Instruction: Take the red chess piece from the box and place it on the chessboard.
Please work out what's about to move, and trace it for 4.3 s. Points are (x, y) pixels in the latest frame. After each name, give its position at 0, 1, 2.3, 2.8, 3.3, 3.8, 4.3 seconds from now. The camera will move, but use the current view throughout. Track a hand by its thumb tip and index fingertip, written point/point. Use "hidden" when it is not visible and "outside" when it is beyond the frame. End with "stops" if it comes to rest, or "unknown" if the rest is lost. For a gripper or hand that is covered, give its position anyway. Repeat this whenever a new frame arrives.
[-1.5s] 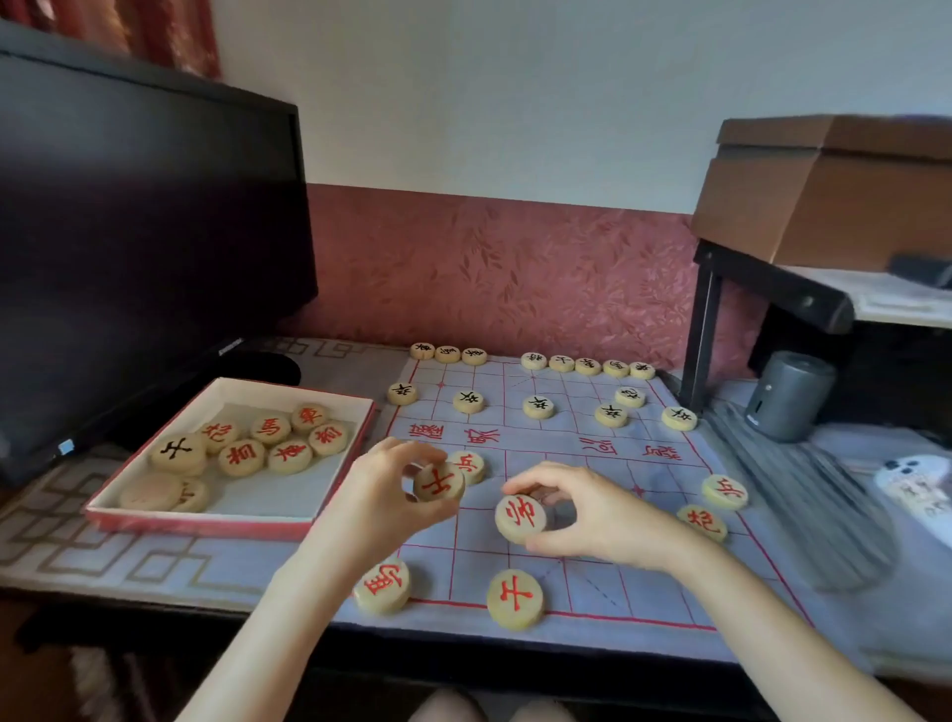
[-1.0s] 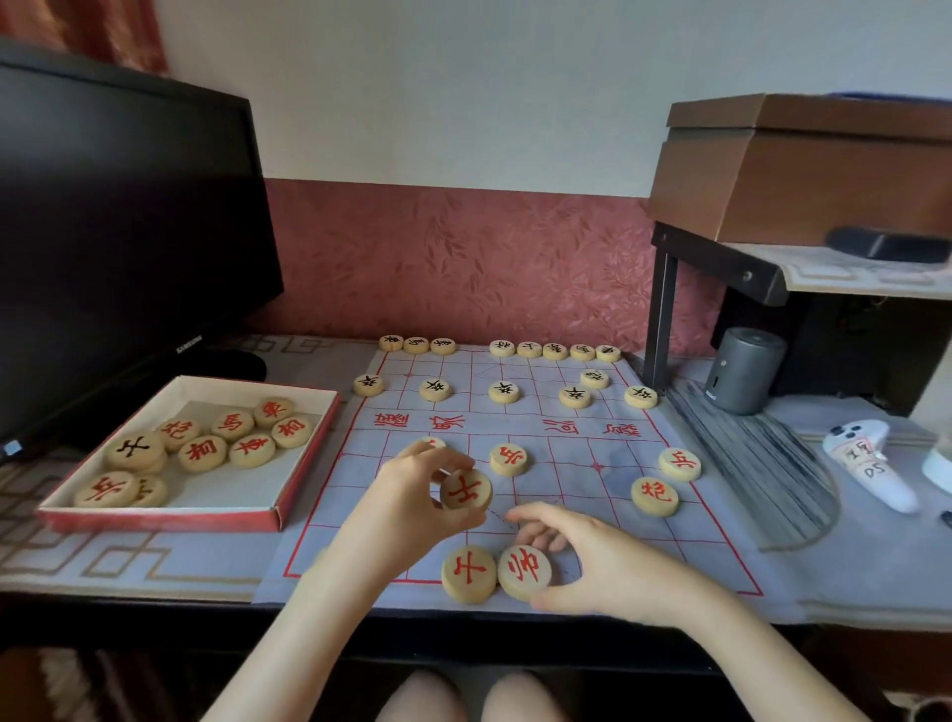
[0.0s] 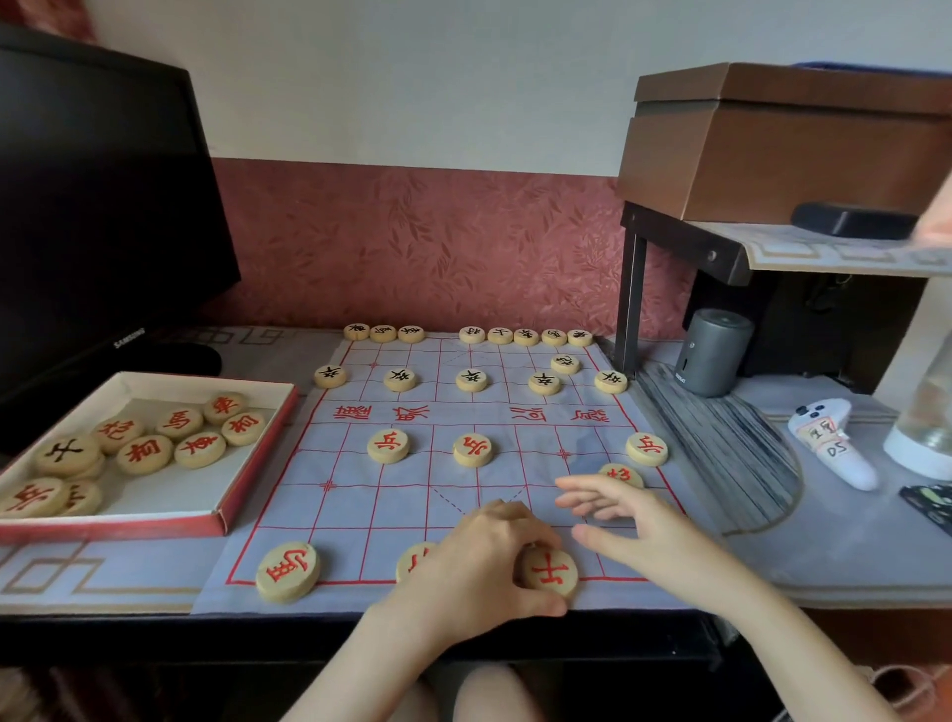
red elephant chess piece: (244, 427) (244, 427) (302, 407) (552, 491) (611, 559) (598, 568) (598, 568)
red chariot chess piece: (199, 448) (199, 448) (235, 435) (432, 476) (515, 500) (596, 512) (718, 558)
left hand: (575, 591)/(576, 526) (214, 472)/(222, 446) (258, 445)/(243, 407) (458, 485)/(453, 446) (539, 517)/(534, 470) (623, 535)/(618, 482) (749, 586)/(733, 529)
right hand: (572, 530)/(551, 484) (347, 447)/(331, 420) (279, 423)/(291, 389) (538, 513)/(534, 463) (602, 587)/(593, 519) (696, 543)/(686, 495) (775, 538)/(763, 503)

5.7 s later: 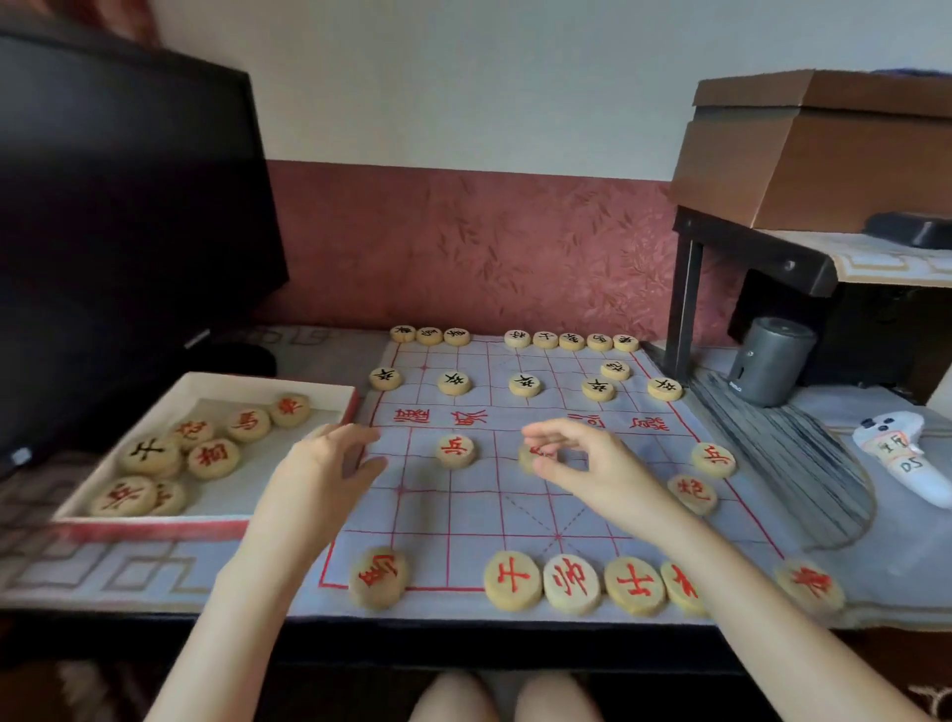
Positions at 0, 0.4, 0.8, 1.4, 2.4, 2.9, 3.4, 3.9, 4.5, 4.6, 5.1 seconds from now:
red elephant chess piece: (213, 457) (223, 458) (224, 455) (244, 471) (226, 476) (263, 481) (447, 564) (447, 578) stops
red chariot chess piece: (290, 409) (290, 409) (287, 406) (300, 428) (312, 576) stops
left hand: (380, 462)/(379, 435) (232, 477)/(228, 444) (227, 463)/(222, 431) (257, 480)/(242, 439) (249, 494)/(231, 440) (286, 500)/(269, 447) (469, 588)/(474, 522) (482, 619)/(470, 533) (249, 477)/(249, 449) (223, 457)/(229, 425) (207, 429)/(198, 405)
right hand: (530, 461)/(518, 431) (346, 424)/(335, 403) (281, 419)/(271, 387) (283, 440)/(286, 411) (288, 606)/(286, 533) (332, 548)/(325, 503) (474, 486)/(456, 468) (475, 495)/(457, 479) (343, 450)/(330, 432) (313, 440)/(302, 415) (254, 442)/(246, 400)

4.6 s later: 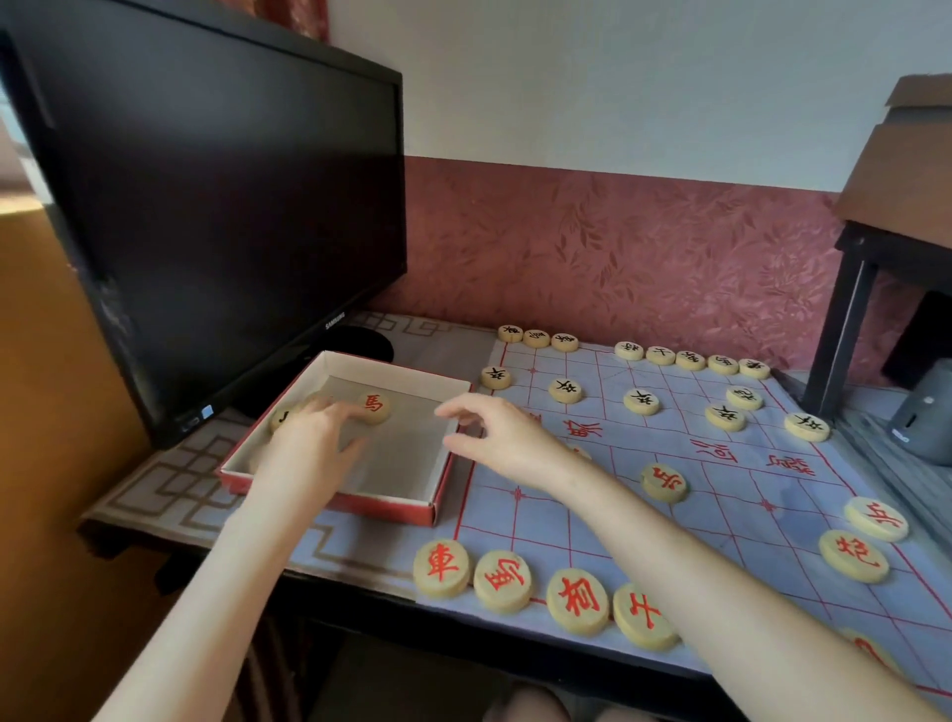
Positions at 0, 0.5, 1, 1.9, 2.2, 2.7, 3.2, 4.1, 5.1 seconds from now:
red horse chess piece: (373, 406) (374, 406) (412, 404) (869, 586) outside outside stops
red cannon chess piece: (324, 406) (332, 406) (360, 402) (674, 484) (733, 522) (739, 536) (560, 484) (519, 495) (519, 495)
left hand: (359, 436)/(365, 406) (340, 407)/(332, 383) (382, 416)/(365, 375) (702, 517)/(693, 457) (764, 557)/(746, 491) (768, 567)/(755, 503) (589, 500)/(566, 459) (526, 470)/(505, 440) (299, 468)/(272, 426)
right hand: (445, 433)/(433, 407) (377, 424)/(372, 383) (404, 421)/(406, 385) (848, 619)/(830, 555) (934, 692)/(910, 609) outside/(918, 636) (842, 601)/(820, 558) (646, 507)/(627, 479) (357, 458)/(349, 435)

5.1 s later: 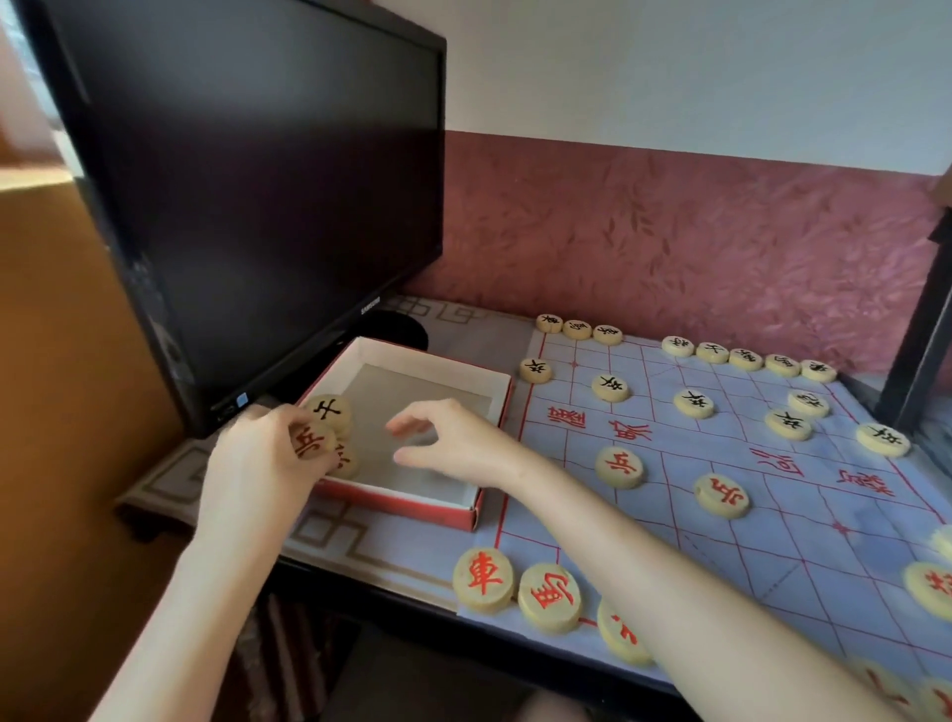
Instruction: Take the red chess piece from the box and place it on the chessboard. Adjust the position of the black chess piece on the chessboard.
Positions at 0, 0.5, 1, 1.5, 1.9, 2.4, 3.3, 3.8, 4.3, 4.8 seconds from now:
red soldier chess piece: (311, 442) (301, 446) (349, 430) (520, 426) (652, 451) (622, 451) (521, 442) stops
red soldier chess piece: (344, 460) (346, 457) (458, 433) (618, 436) (815, 488) (837, 516) stops
black advisor chess piece: (329, 411) (329, 411) (329, 411) (329, 411) (329, 411) (329, 411) (329, 411) (329, 411) (344, 413) (314, 430)
left hand: (334, 459)/(307, 415) (326, 463)/(301, 411) (378, 443)/(353, 392) (544, 444)/(530, 395) (677, 474)/(660, 426) (649, 474)/(631, 425) (540, 449)/(531, 417) (456, 412)/(460, 387) (342, 420)/(345, 385) (333, 456)/(317, 404)
right hand: (394, 453)/(385, 427) (333, 468)/(331, 451) (448, 454)/(445, 410) (609, 462)/(603, 414) (809, 513)/(802, 469) (835, 545)/(832, 502) (685, 454)/(668, 420) (604, 439)/(585, 413) (496, 437)/(481, 415) (386, 428)/(372, 387)

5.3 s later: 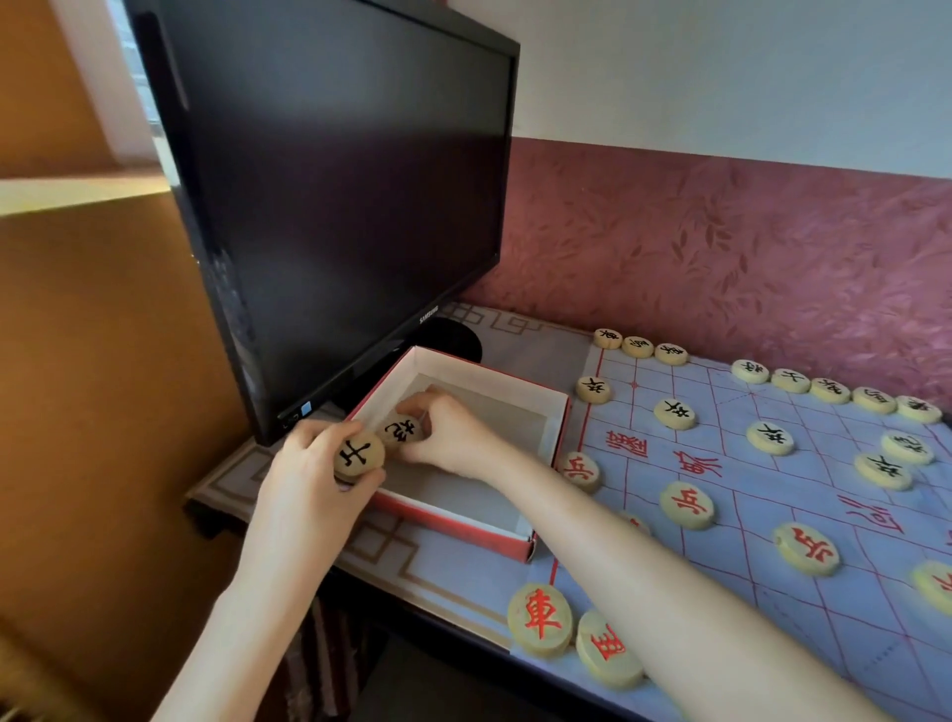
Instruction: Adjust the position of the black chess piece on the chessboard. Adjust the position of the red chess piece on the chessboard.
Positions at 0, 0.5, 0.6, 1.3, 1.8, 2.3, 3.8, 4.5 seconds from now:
black advisor chess piece: (357, 454) (416, 431) (446, 424) (670, 347) (720, 355) (709, 364) stops
black cannon chess piece: (400, 430) (499, 412) (530, 404) (735, 378) (792, 381) (755, 381) (641, 382) (641, 382)
left hand: (379, 474)/(359, 420) (436, 449)/(418, 399) (466, 441)/(448, 394) (679, 367)/(674, 334) (735, 369)/(722, 340) (716, 347)/(705, 331) (602, 409)/(615, 397) (547, 596)/(559, 556)
right hand: (390, 449)/(399, 408) (485, 426)/(489, 398) (514, 417)/(519, 386) (720, 386)/(722, 363) (778, 388)/(778, 369) (741, 388)/(742, 365) (641, 421)/(624, 400) (620, 656)/(584, 584)

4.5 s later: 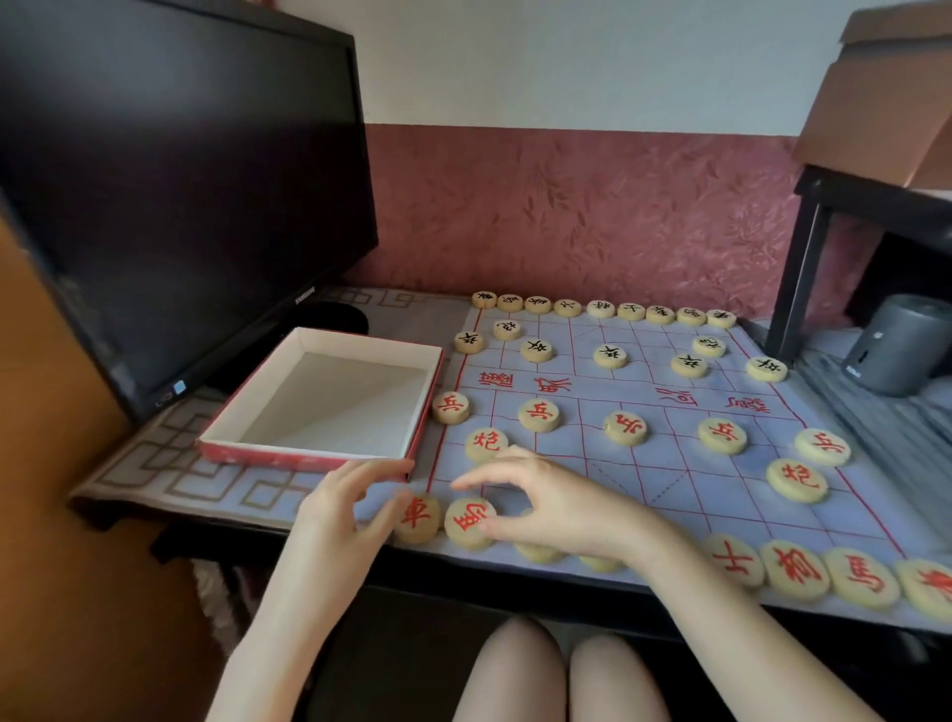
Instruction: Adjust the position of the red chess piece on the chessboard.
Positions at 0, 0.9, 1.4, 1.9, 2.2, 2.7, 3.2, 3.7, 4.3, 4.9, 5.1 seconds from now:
red advisor chess piece: (599, 563) (599, 563) (599, 563) (599, 563) (599, 563) (599, 563) (599, 563) (597, 540) stops
left hand: (413, 493)/(419, 461) (431, 547)/(412, 480) (431, 546)/(415, 486) (428, 543)/(415, 483) (431, 545)/(416, 485) (423, 538)/(407, 479) (557, 557)/(542, 494) (566, 566)/(546, 509) (571, 561)/(550, 494) (571, 568)/(559, 490) (573, 565)/(558, 489)
right hand: (469, 521)/(441, 479) (469, 538)/(458, 464) (446, 553)/(460, 490) (462, 551)/(464, 487) (462, 550)/(464, 494) (481, 540)/(486, 462) (601, 567)/(595, 498) (579, 558)/(581, 497) (575, 574)/(584, 504) (583, 570)/(580, 493) (585, 558)/(585, 498)

